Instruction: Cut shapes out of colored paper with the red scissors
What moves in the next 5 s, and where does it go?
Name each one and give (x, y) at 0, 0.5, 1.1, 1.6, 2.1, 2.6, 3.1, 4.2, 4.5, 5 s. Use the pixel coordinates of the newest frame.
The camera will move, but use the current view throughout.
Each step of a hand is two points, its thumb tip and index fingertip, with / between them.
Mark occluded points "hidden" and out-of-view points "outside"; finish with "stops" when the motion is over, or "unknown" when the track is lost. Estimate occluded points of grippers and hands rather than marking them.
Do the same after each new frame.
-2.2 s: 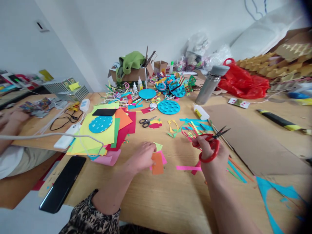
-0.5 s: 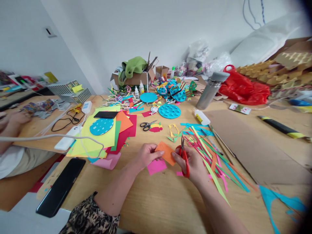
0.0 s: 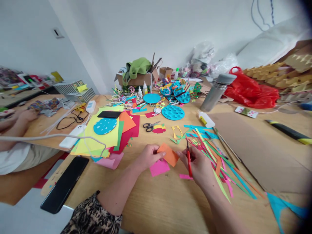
red-handled scissors: (189, 159) (189, 158) (207, 154) (189, 157) (204, 156) (173, 183) (169, 178) (197, 151) (194, 152) (192, 154)
small orange paper piece: (168, 155) (169, 155) (158, 141) (169, 150) (142, 135) (137, 134) (138, 135) (181, 142) (176, 143) (169, 142)
small bright pink paper square: (159, 168) (159, 168) (159, 168) (159, 168) (159, 168) (157, 166) (157, 162) (168, 164) stops
left hand: (168, 154)/(163, 158) (169, 153)/(166, 158) (157, 141)/(153, 148) (167, 150)/(163, 158) (147, 137)/(145, 140) (140, 134)/(139, 137) (142, 135)/(141, 138) (183, 149)/(182, 154) (179, 147)/(176, 153) (177, 146)/(173, 149)
right hand: (175, 153)/(184, 158) (175, 156)/(179, 158) (191, 146)/(192, 150) (174, 156)/(178, 155) (189, 148)/(191, 152) (172, 176)/(170, 180) (167, 171)/(165, 175) (182, 147)/(188, 151) (180, 149)/(185, 153) (181, 146)/(182, 154)

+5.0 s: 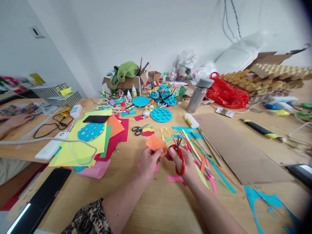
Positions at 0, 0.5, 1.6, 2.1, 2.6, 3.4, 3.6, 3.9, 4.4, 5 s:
red-handled scissors: (177, 155) (168, 164) stops
small orange paper piece: (156, 145) (151, 142) (152, 143) stops
left hand: (164, 148)/(161, 152) (159, 144)/(156, 148) (161, 147)/(159, 150) (160, 147)/(158, 152) unknown
right hand: (167, 149)/(169, 157) (156, 158)/(162, 168) (156, 158)/(163, 168) (157, 157)/(162, 169) (159, 155)/(162, 169) (157, 158)/(162, 169) stops

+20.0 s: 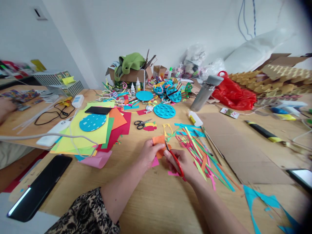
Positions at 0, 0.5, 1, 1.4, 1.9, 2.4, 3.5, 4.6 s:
right hand: (161, 152)/(170, 164) (160, 153)/(168, 163) (161, 152)/(164, 162) (161, 152)/(166, 163) (161, 152)/(167, 163) (161, 153)/(167, 164) (161, 154)/(168, 164) (161, 155)/(171, 164)

